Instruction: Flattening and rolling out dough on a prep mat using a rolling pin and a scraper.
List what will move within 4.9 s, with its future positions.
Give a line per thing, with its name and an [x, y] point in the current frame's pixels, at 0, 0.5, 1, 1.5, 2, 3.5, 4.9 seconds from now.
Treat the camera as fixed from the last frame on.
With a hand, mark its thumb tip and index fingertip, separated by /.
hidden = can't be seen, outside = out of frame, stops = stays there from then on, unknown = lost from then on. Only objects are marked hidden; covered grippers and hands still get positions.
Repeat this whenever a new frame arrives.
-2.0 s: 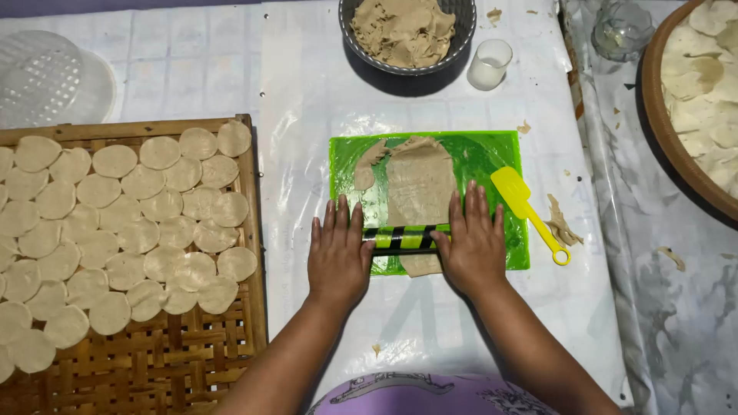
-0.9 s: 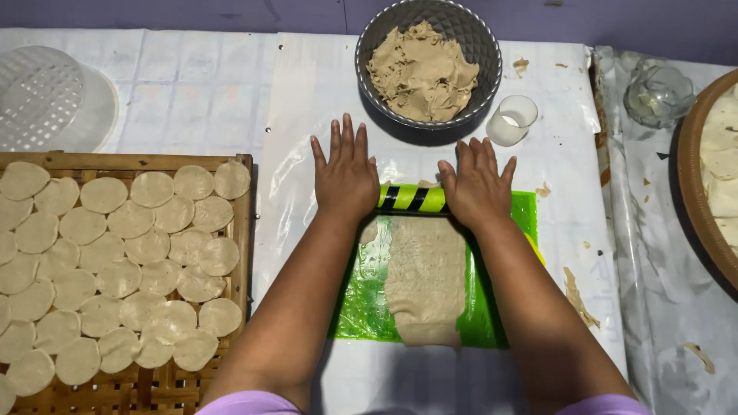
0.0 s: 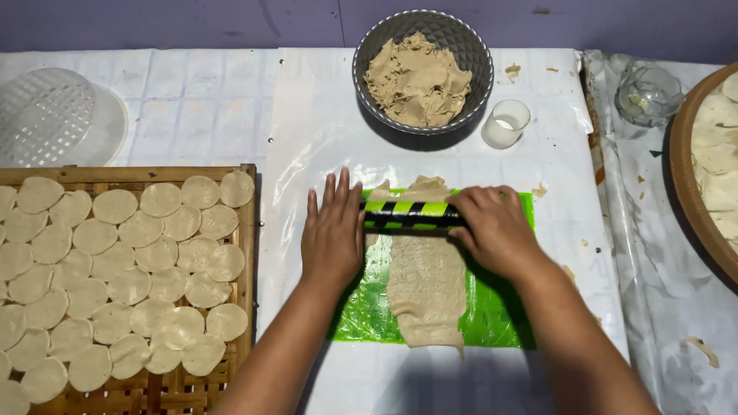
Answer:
green and black striped rolling pin: [408, 216] [409, 202] [407, 214] [410, 181] [400, 248] [401, 270] [405, 316]
left hand: [364, 213]/[359, 184] [377, 188]/[360, 166] [374, 212]/[356, 180] [368, 142]/[350, 126] [371, 243]/[362, 211] [361, 230]/[350, 211] [380, 296]/[364, 256]
right hand: [452, 234]/[448, 201] [443, 174]/[458, 154] [435, 207]/[460, 176] [445, 205]/[451, 171] [427, 253]/[448, 219] [445, 220]/[460, 192] [440, 288]/[455, 256]

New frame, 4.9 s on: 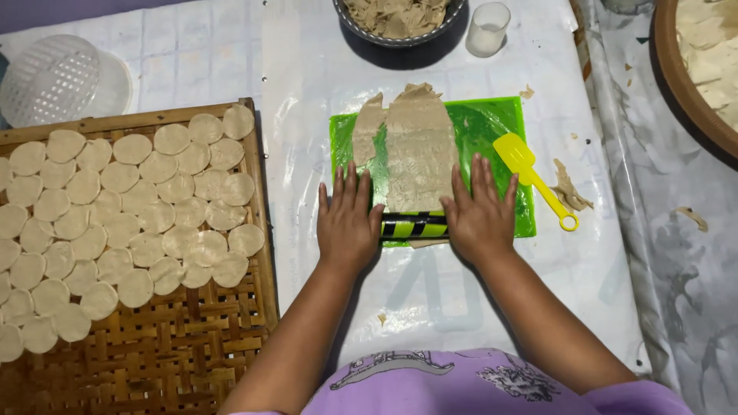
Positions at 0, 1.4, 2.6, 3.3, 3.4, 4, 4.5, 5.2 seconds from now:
green and black striped rolling pin: [411, 226] [320, 159] stops
yellow plastic scraper: [532, 176] [477, 97] [465, 89] [464, 108] [463, 111] [438, 120] [417, 120] [432, 110]
small strip of dough: [368, 129] [368, 129] [368, 129] [368, 129] [368, 129] [370, 133] [373, 144] [378, 144]
left hand: [385, 206]/[367, 172] [338, 218]/[319, 192] [340, 215]/[320, 188] stops
right hand: [442, 196]/[455, 168] [450, 111]/[459, 101] [443, 83]/[456, 83] [451, 107]/[457, 100] [454, 106]/[459, 98] [428, 120]/[432, 119] [405, 117]/[408, 115] [419, 105]/[424, 104]

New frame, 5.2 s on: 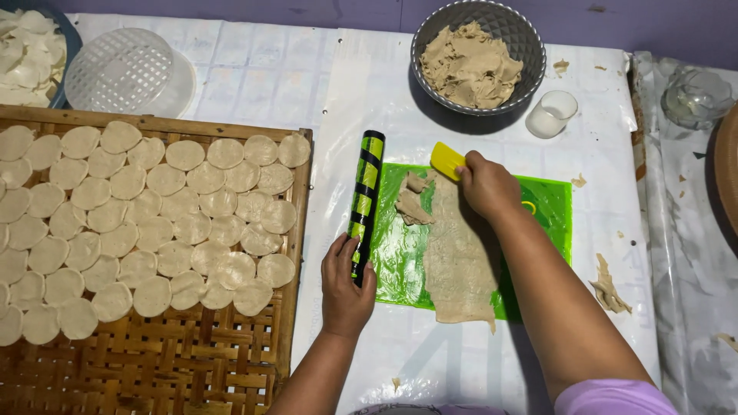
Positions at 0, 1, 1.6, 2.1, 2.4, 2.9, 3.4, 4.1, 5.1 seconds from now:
green and black striped rolling pin: [364, 205] [363, 205] [365, 205] [370, 204] [370, 203] [370, 202] [372, 201] [382, 186] [433, 213]
yellow plastic scraper: [473, 178] [452, 219] [577, 245] [622, 319] [595, 275] [573, 267] [457, 234] [586, 292] [591, 296]
ragged scrap of dough: [608, 288] [608, 288] [599, 282] [594, 279] [561, 240] [519, 216] [430, 219] [440, 221] hidden
small strip of dough: [414, 198] [414, 222] [423, 224] [423, 224] [423, 224] [423, 224] [423, 224] [423, 224] hidden
left hand: [369, 265]/[358, 237] [367, 264]/[356, 237] [362, 263]/[356, 233] [359, 260]/[347, 235] [362, 257]/[351, 232] [362, 256]/[352, 232] [364, 255]/[353, 231] [384, 236]/[361, 213] [410, 196]/[404, 175]
right hand: [463, 171]/[467, 171] [436, 223]/[419, 204] [561, 240]/[572, 220] [632, 319]/[630, 327] [599, 273]/[593, 288] [584, 263]/[583, 266] [457, 246]/[449, 223] [570, 294]/[591, 278] [458, 203]/[483, 180]

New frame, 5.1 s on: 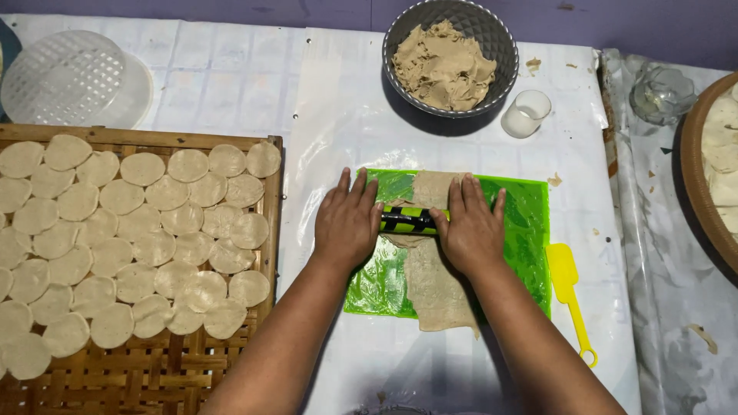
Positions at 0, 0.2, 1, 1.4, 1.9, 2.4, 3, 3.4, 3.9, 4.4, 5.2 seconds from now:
green and black striped rolling pin: [406, 220] [407, 202] [404, 175] [399, 171] [404, 209] [399, 245] [402, 261] [402, 291] [402, 335] [414, 305] [417, 367]
left hand: [381, 205]/[375, 182] [378, 167]/[372, 147] [380, 101]/[363, 84] [341, 94]/[320, 64] [367, 169]/[354, 141] [365, 239]/[355, 206] [370, 225]/[361, 195] [370, 273]/[362, 238] [364, 351]/[366, 314] [375, 324]/[377, 289] [367, 374]/[377, 348]
right hand: [431, 208]/[454, 184] [438, 171]/[451, 149] [434, 199]/[439, 166] [437, 199]/[438, 169] [433, 165]/[442, 144] [436, 229]/[438, 196] [428, 216]/[436, 193] [431, 264]/[438, 235] [438, 347]/[449, 305] [461, 324]/[455, 288] [459, 382]/[475, 345]

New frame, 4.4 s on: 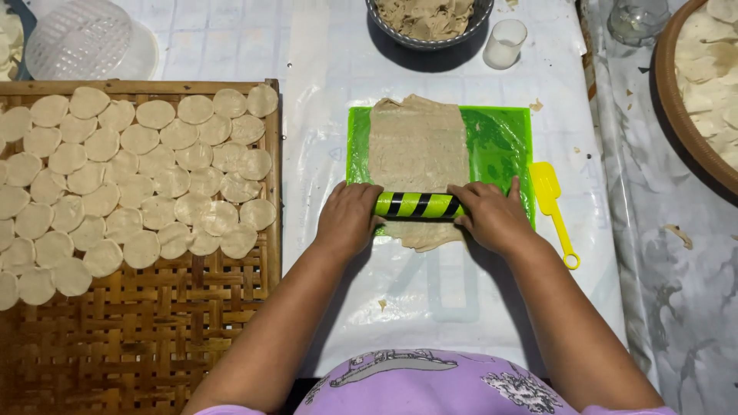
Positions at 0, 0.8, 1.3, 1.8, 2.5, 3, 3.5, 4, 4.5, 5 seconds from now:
green and black striped rolling pin: [415, 205] [421, 250] [422, 223] [424, 232] [322, 180] [322, 183] [325, 183] [324, 177] [324, 176] [335, 170]
yellow plastic scraper: [552, 210] [552, 210] [552, 210] [541, 212] [440, 233] [452, 227] [531, 244] [471, 242] [434, 204] [519, 214]
dough edge trimming: hidden hidden hidden [442, 260] [442, 260] [442, 260] [442, 260] [419, 244] [382, 193] [391, 204]
left hand: [381, 223]/[380, 191] [376, 259]/[383, 231] [398, 224]/[380, 195] [385, 252]/[376, 221] [337, 233]/[308, 210] [337, 232]/[311, 211] [340, 235]/[314, 213] [339, 229]/[314, 207] stops
right hand: [459, 221]/[451, 190] [459, 267]/[471, 229] [456, 228]/[467, 194] [537, 227]/[546, 202] [449, 238]/[447, 242] [464, 232]/[454, 238] [534, 253]/[542, 253] [463, 249]/[475, 248] [443, 223]/[432, 199] [524, 240]/[517, 205]

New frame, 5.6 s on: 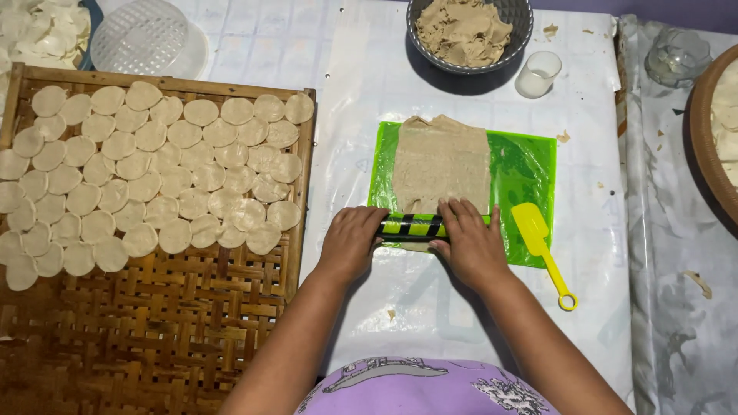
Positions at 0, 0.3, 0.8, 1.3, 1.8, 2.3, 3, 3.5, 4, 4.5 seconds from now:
green and black striped rolling pin: [409, 227] [408, 202] [407, 206] [415, 245] [429, 246] [431, 152] [442, 125] [439, 105] [426, 212] [421, 215]
yellow plastic scraper: [542, 250] [542, 250] [542, 250] [542, 250] [546, 258] [544, 234] [549, 251] [553, 263] [555, 170] [444, 112]
left hand: [381, 241]/[387, 209] [389, 176]/[383, 154] [384, 191]/[376, 161] [380, 265]/[372, 234] [395, 261]/[388, 227] [407, 166]/[402, 138] [411, 83]/[395, 77] [411, 126]/[394, 115] [396, 232]/[385, 202] [394, 231]/[381, 201]
right hand: [432, 244]/[440, 202] [426, 180]/[435, 160] [428, 190]/[447, 159] [442, 270]/[447, 234] [549, 272]/[551, 243] [456, 171]/[471, 140] [496, 142]/[515, 137] [546, 279]/[558, 253] [554, 183]/[556, 163] [423, 120]/[424, 121]

